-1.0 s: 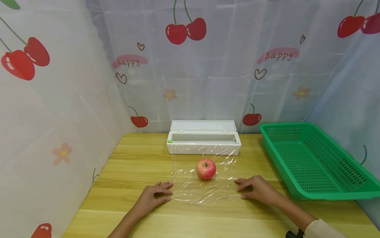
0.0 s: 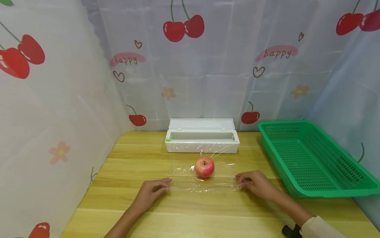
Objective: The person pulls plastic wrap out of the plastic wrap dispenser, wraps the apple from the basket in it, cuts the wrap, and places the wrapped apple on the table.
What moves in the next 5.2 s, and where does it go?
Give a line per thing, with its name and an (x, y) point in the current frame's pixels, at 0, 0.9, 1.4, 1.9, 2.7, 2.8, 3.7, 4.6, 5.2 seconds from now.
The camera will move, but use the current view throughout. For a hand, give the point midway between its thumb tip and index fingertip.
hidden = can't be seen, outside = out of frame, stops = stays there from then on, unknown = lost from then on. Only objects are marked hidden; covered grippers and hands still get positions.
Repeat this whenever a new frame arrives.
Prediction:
sheet of clear plastic wrap: (204, 173) (204, 164) (204, 164) (204, 163) (204, 163) (204, 163) (205, 163) stops
left hand: (171, 189) (175, 170) (174, 168) (175, 163) (175, 163) (175, 164) (186, 160) (205, 166) (206, 165)
right hand: (241, 185) (239, 166) (239, 164) stops

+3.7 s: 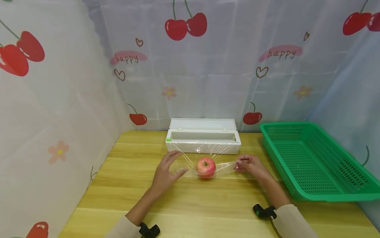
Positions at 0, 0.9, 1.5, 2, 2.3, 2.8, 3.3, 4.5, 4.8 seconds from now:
red apple: (206, 168) (206, 166) (206, 167) (206, 167) (206, 167) (207, 166) (206, 162) (206, 159) (207, 158)
sheet of clear plastic wrap: (205, 163) (208, 162) (208, 163) (207, 163) (207, 163) (207, 162) (206, 159) (207, 157) (207, 156)
left hand: (186, 161) (205, 166) (207, 166) (209, 167) (207, 166) (209, 162) (207, 155) (206, 148) (204, 145)
right hand: (238, 162) (238, 162) (239, 163) (239, 162) (239, 161) (231, 154) (218, 166) (209, 160) (209, 158)

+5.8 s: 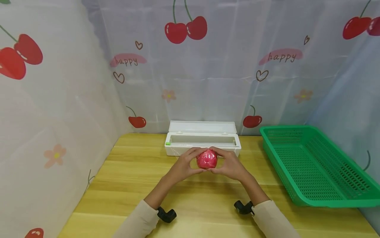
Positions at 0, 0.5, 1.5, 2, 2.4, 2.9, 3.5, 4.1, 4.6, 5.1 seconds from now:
left hand: (209, 161) (207, 158) (206, 158) (204, 155) (203, 153) (202, 153) (203, 154) (201, 150) (204, 162) (205, 164)

